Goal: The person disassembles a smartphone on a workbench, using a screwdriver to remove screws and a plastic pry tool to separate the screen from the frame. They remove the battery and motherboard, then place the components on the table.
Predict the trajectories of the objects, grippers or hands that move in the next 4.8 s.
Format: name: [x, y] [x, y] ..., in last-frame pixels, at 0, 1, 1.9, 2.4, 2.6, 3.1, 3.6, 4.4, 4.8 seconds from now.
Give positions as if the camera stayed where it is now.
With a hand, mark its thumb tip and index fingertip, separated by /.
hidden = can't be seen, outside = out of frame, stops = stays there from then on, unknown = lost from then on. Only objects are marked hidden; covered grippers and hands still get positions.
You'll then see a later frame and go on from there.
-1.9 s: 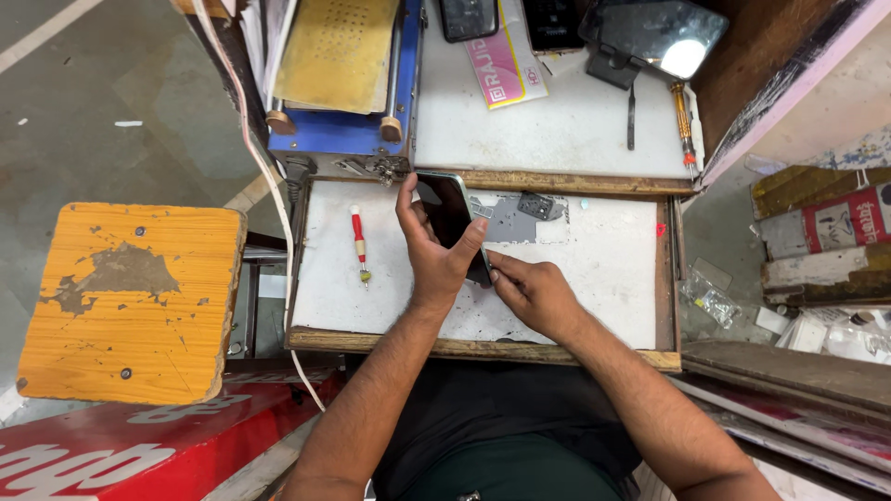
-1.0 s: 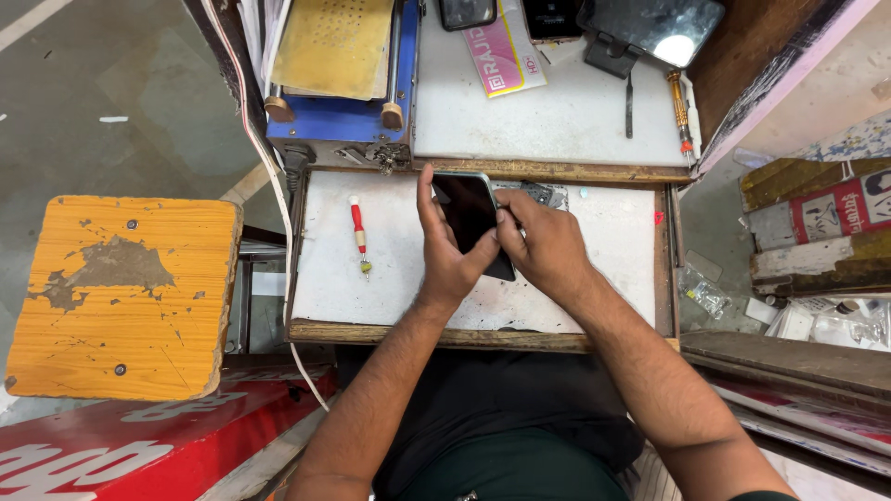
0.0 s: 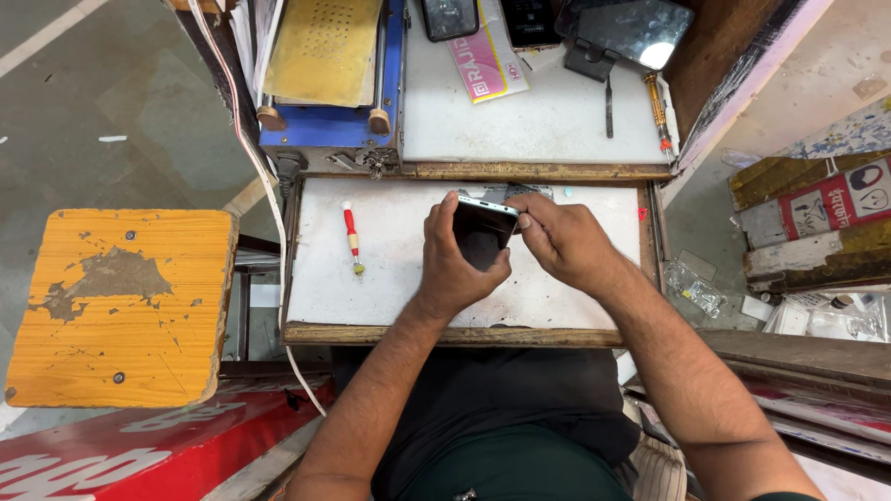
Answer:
smartphone body with black screen: [483, 231] [489, 230] [481, 248] [502, 245] [507, 243] [517, 242] [511, 238] [514, 248] [519, 252]
left hand: [502, 251]/[454, 196] [472, 242]/[410, 196] [459, 224]/[443, 221] [500, 231]/[482, 209] [516, 242]/[495, 205] [555, 275]/[478, 204] [519, 267]/[476, 212] [489, 267]/[511, 230] [493, 268]/[521, 237]
right hand: [518, 221]/[508, 207] [566, 237]/[556, 222] [532, 269]/[510, 237] [514, 244]/[497, 204] [517, 237]/[503, 202] [549, 233]/[543, 209] [554, 231]/[538, 219] [552, 248]/[545, 231] [557, 253]/[566, 255]

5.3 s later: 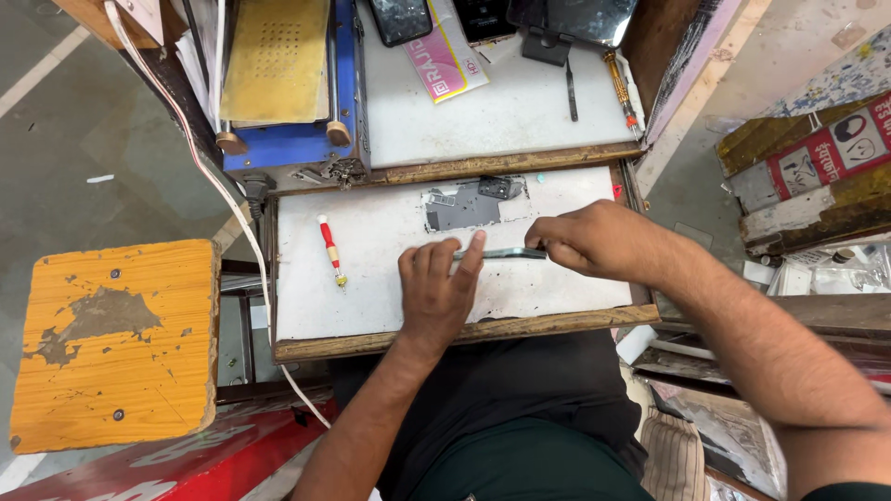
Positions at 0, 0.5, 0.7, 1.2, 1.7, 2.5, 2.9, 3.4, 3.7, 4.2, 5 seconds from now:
smartphone body with black screen: [494, 255] [487, 257] [487, 256] [470, 260] [467, 260] [468, 273] [471, 275] [478, 281] [478, 281] [493, 272] [486, 278]
light-blue phone midframe: hidden [486, 255] [486, 253] [468, 255] [465, 255] [461, 250] [460, 247] [450, 236] [447, 236] [442, 239] [454, 225]
white and yellow phone battery: hidden hidden hidden hidden hidden hidden [458, 281] [469, 291] [470, 291] [491, 286] [478, 287]
left hand: [477, 260]/[480, 234] [492, 299]/[474, 268] [491, 302]/[472, 274] [416, 303]/[428, 279] [419, 313]/[425, 283] [400, 286]/[411, 277] [421, 278]/[417, 272] [409, 270]/[408, 259] [413, 272]/[395, 240] [492, 259]/[489, 250] [464, 249]/[450, 223]
right hand: [551, 247]/[534, 244] [544, 205]/[500, 202] [541, 212]/[503, 202] [518, 220]/[519, 219] [519, 222]/[520, 221] [515, 234]/[518, 230] [521, 236]/[512, 228] [525, 259]/[502, 215] [523, 253]/[502, 217] [520, 256]/[498, 219] [538, 221]/[501, 212]

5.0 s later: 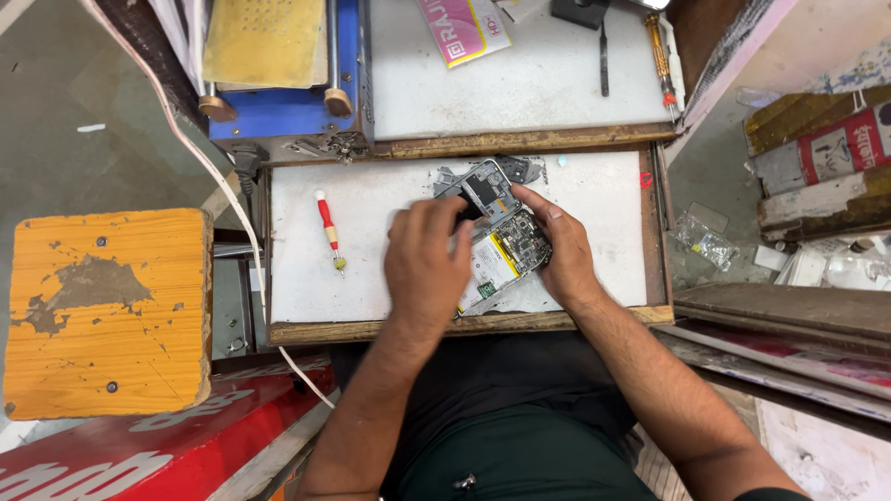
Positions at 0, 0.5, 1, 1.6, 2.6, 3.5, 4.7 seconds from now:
smartphone body with black screen: [494, 260] [486, 276] [492, 279] [504, 267] [491, 236] [469, 214] [467, 221]
light-blue phone midframe: [464, 206] [462, 221] [449, 198] [442, 200] stops
white and yellow phone battery: [484, 270] [476, 283] [485, 286] [495, 274] [481, 250] [475, 232] [476, 236]
black phone motherboard: [525, 238] [521, 251] [527, 251] [537, 242] [506, 196] [472, 179] [473, 188]
left hand: [472, 230]/[459, 202] [412, 225]/[418, 199] [396, 199]/[407, 177] [479, 266]/[480, 253] [460, 251]/[463, 240] [481, 219]/[480, 198] [480, 228]/[478, 206]
right hand: [555, 204]/[514, 190] [537, 212]/[523, 187] [541, 212]/[535, 194] [594, 189]/[566, 186] [737, 134]/[746, 127] [514, 149]/[467, 160] [520, 170]/[473, 173]

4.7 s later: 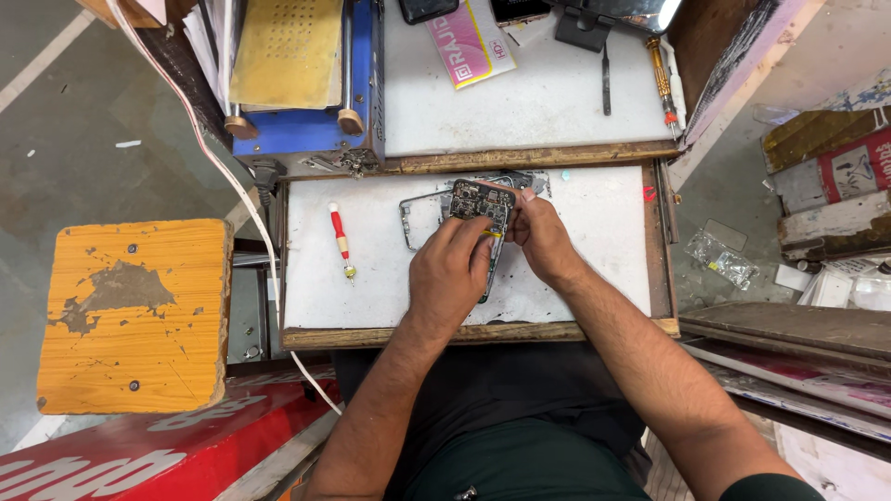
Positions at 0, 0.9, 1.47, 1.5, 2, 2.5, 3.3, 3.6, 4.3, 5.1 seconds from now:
smartphone body with black screen: [476, 235] [469, 243] [475, 240] [476, 240] [475, 239] [475, 238] [481, 236] [485, 235] [491, 239] [563, 229]
white and yellow phone battery: [484, 250] [468, 255] [472, 253] [473, 253] [471, 251] [471, 250] [455, 241] [405, 254] [385, 232] [385, 232]
black phone motherboard: [482, 203] [476, 211] [483, 203] [484, 203] [482, 202] [480, 202] [489, 194] [494, 191] [498, 194] [483, 220]
left hand: [488, 242]/[486, 221] [489, 283]/[483, 264] [490, 286]/[486, 271] [492, 286]/[487, 273] [491, 280]/[480, 258] [502, 271]/[485, 260] [470, 268]/[465, 286] [377, 246]/[394, 255] [449, 239]/[432, 216] [453, 241]/[456, 225]
right hand: [528, 187]/[483, 189] [515, 200]/[480, 195] [522, 190]/[486, 191] [522, 190]/[486, 192] [509, 196]/[483, 193] [507, 198]/[485, 199] [501, 198]/[487, 197] [505, 192]/[493, 196] [512, 190]/[496, 193] [554, 176]/[499, 176]

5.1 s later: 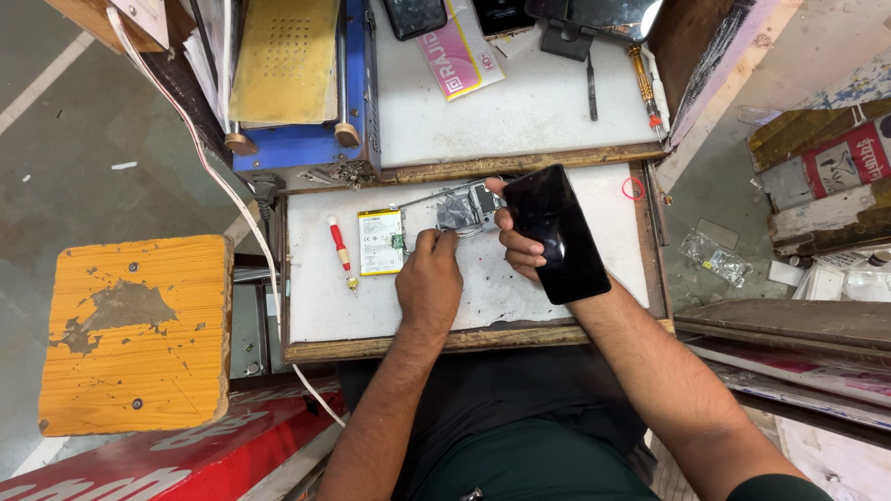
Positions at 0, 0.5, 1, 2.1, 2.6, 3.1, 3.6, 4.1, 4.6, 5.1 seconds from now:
smartphone body with black screen: [555, 234] [501, 266] [501, 279] stops
black phone motherboard: [477, 228] [469, 244] [474, 262] [469, 277] [466, 278] [468, 279] [470, 282] [472, 280] [471, 266] [439, 269]
left hand: [449, 250]/[451, 234] [439, 244]/[448, 227] [459, 273]/[456, 254] [454, 288]/[451, 280] [448, 282]/[446, 276] [466, 299]/[454, 271] [486, 304]/[461, 262] [487, 300]/[460, 263] [473, 294]/[455, 252] [439, 281]/[433, 262]
right hand: [545, 183]/[491, 185] [481, 225]/[470, 202] [498, 289]/[492, 258] [490, 308]/[482, 281] [488, 310]/[489, 288] [507, 291]/[489, 267] [493, 283]/[485, 267] [502, 271]/[483, 271] [516, 257]/[503, 253] [562, 280]/[565, 237]

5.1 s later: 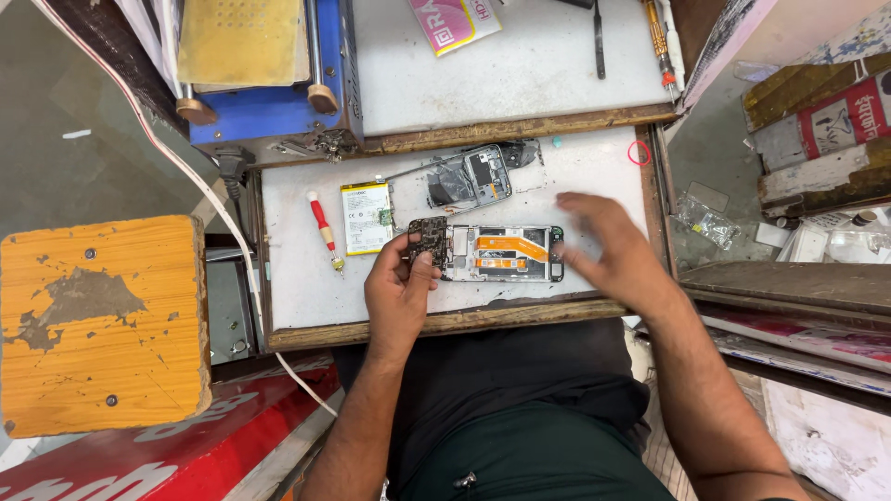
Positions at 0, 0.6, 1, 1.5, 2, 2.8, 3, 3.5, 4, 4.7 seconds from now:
smartphone body with black screen: [501, 253] [542, 223] stops
black phone motherboard: [429, 242] [442, 228] [462, 191] [466, 190] [468, 202] [465, 199] [460, 201] [470, 217] [455, 205] [473, 198]
left hand: [429, 255]/[422, 235] [430, 238]/[431, 217] [441, 197]/[443, 172] [446, 202]/[440, 178] [451, 212]/[450, 187] [436, 199]/[431, 192] [433, 198]/[427, 184] [452, 211]/[453, 199] [430, 203]/[438, 193] [447, 203]/[443, 192]
right hand: [559, 251]/[563, 205] [566, 240]/[561, 196] [473, 192]/[459, 150] [481, 196]/[468, 154] [480, 201]/[466, 167] [475, 206]/[465, 164] [469, 209]/[463, 159] [481, 200]/[463, 195] [465, 219]/[452, 192] [479, 205]/[460, 200]

